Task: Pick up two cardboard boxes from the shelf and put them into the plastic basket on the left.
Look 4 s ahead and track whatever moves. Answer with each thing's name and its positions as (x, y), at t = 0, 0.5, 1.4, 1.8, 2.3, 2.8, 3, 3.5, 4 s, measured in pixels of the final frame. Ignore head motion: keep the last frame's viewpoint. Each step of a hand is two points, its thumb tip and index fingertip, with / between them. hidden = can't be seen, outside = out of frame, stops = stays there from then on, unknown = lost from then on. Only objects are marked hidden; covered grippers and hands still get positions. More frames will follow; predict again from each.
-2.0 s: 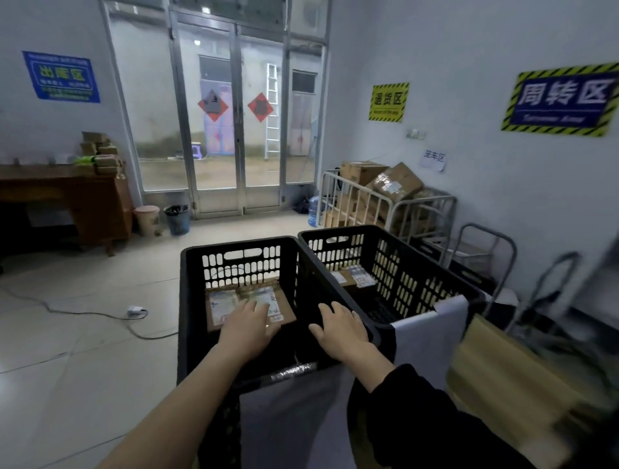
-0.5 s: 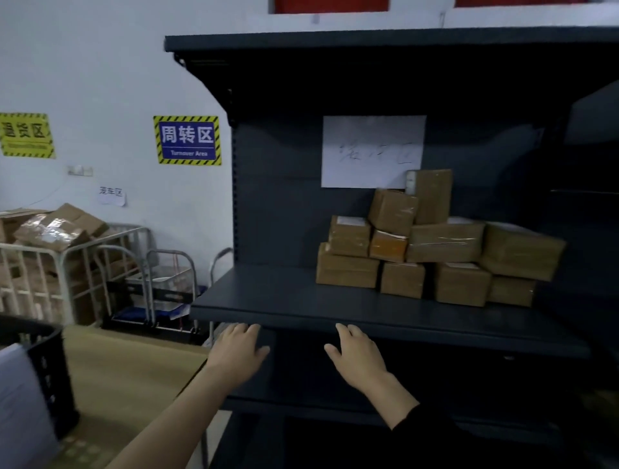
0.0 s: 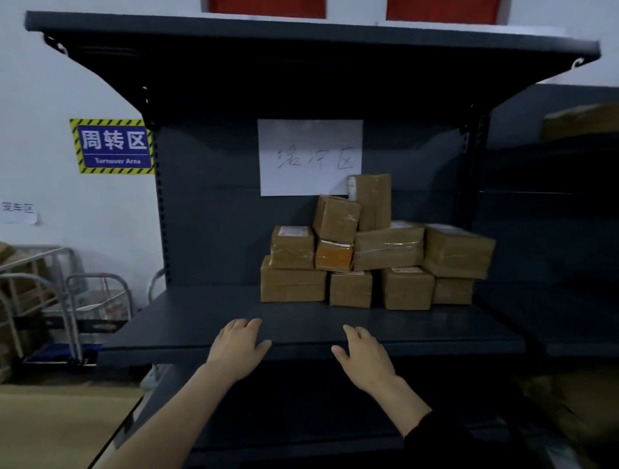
small cardboard box with yellow-logo label: (292, 248) (292, 248) (275, 238) (235, 266) (228, 288) (225, 283) stops
left hand: (270, 334)/(259, 311) (273, 271)/(267, 262) (261, 255)/(259, 241) (224, 294)/(223, 265) (220, 314)/(201, 284) (260, 316)/(249, 280) (290, 310)/(281, 277) (326, 240)/(309, 222) (321, 228)/(319, 221)
right hand: (334, 344)/(344, 322) (311, 276)/(322, 263) (286, 255)/(288, 247) (246, 286)/(252, 272) (244, 313)/(254, 289) (310, 294)/(316, 269) (334, 286)/(342, 262) (353, 226)/(363, 215) (360, 215)/(352, 218)

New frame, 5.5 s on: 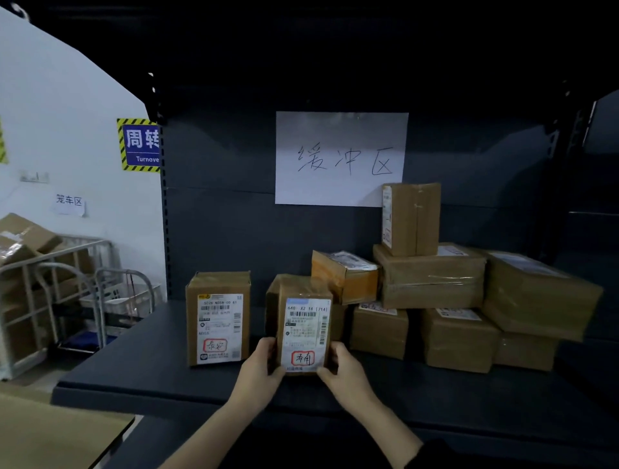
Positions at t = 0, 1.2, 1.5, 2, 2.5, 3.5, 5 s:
small cardboard box with yellow-logo label: (219, 319) (219, 319) (219, 319) (219, 319) (219, 319) (219, 319) (195, 310)
small cardboard box with orange end: (345, 277) (343, 273) (343, 258) (358, 246) (301, 239) (142, 330) (118, 327)
left hand: (285, 367)/(280, 340) (335, 256)/(327, 271) (333, 257)/(336, 262) (343, 257)/(347, 244) (281, 258)/(276, 228) (121, 357)/(124, 324) (106, 330)/(114, 334)
right hand: (317, 367)/(318, 342) (351, 253)/(358, 266) (358, 256)/(356, 255) (378, 267)/(384, 234) (319, 266)/(328, 225) (155, 360)/(159, 331) (206, 314)/(225, 296)

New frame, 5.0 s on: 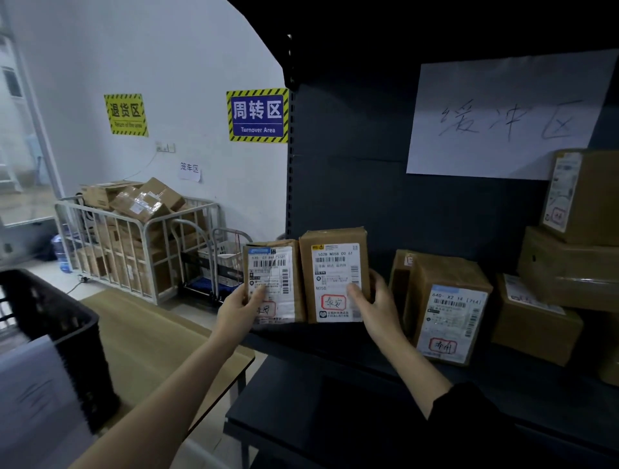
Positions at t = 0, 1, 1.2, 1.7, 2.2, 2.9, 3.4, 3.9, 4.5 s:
small cardboard box with yellow-logo label: (336, 277) (96, 300) outside outside outside outside outside outside outside
small cardboard box with orange end: (273, 283) outside outside outside outside outside outside outside outside
left hand: (263, 284)/(268, 288) outside outside outside outside outside outside outside outside
right hand: (347, 283)/(360, 267) (106, 306)/(119, 287) (6, 318)/(21, 297) outside outside outside outside outside outside

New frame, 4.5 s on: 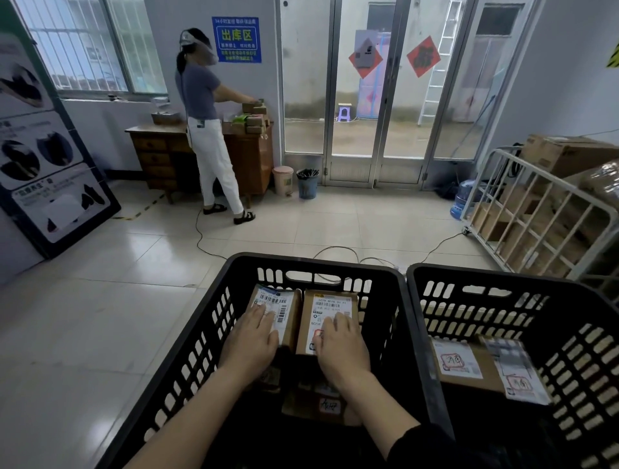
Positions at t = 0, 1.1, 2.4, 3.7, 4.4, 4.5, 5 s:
left hand: (276, 322)/(272, 300) (296, 335)/(285, 304) unknown
right hand: (317, 327)/(325, 315) (328, 343)/(342, 318) unknown

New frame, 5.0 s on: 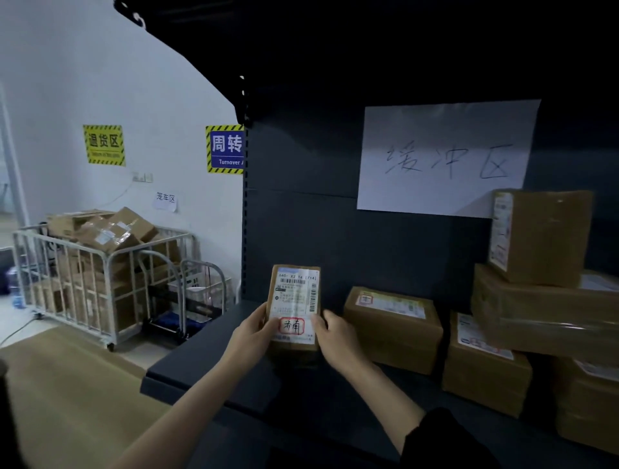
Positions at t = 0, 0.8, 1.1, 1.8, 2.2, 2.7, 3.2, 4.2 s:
wide cardboard box with green-and-white label: (393, 329) (393, 329) (393, 329) (396, 336) (399, 341) (375, 353) (363, 348) (364, 350)
left hand: (279, 317)/(284, 303) (276, 300)/(269, 294) (343, 295)/(340, 271) (366, 325)/(352, 311) (366, 304)/(358, 298) (359, 339)/(349, 327) (348, 330)/(333, 305) (499, 251)/(489, 239)
right hand: (312, 312)/(305, 320) (309, 304)/(302, 318) (362, 312)/(362, 312) (412, 327)/(411, 318) (422, 344)/(427, 330) (404, 336)/(401, 327) (401, 325)/(406, 314) (579, 254)/(601, 245)

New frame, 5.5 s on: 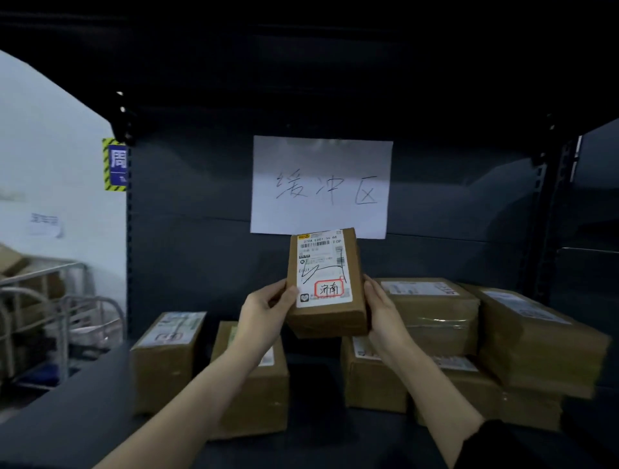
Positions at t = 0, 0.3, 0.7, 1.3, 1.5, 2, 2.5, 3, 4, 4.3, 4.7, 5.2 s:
narrow cardboard box with blue-striped label: (169, 358) (169, 358) (169, 358) (169, 358) (169, 358) (163, 357) (166, 359) (145, 355) outside hidden hidden outside
cardboard box with scribbled label: (326, 282) (299, 291) (168, 286) (35, 364) (56, 373) (76, 374) (87, 373) (56, 378) hidden hidden hidden hidden
left hand: (293, 286)/(297, 277) (266, 293)/(271, 281) (132, 276)/(134, 260) outside (24, 367)/(35, 359) (45, 360)/(57, 359) (65, 360)/(74, 356) (21, 370)/(27, 360) unknown
right hand: (362, 282)/(354, 271) (335, 283)/(311, 283) (208, 272)/(184, 290) (83, 349)/(71, 359) (95, 352)/(79, 365) (165, 328)/(188, 308) (164, 337)/(190, 331) (142, 342)/(158, 327) outside unknown

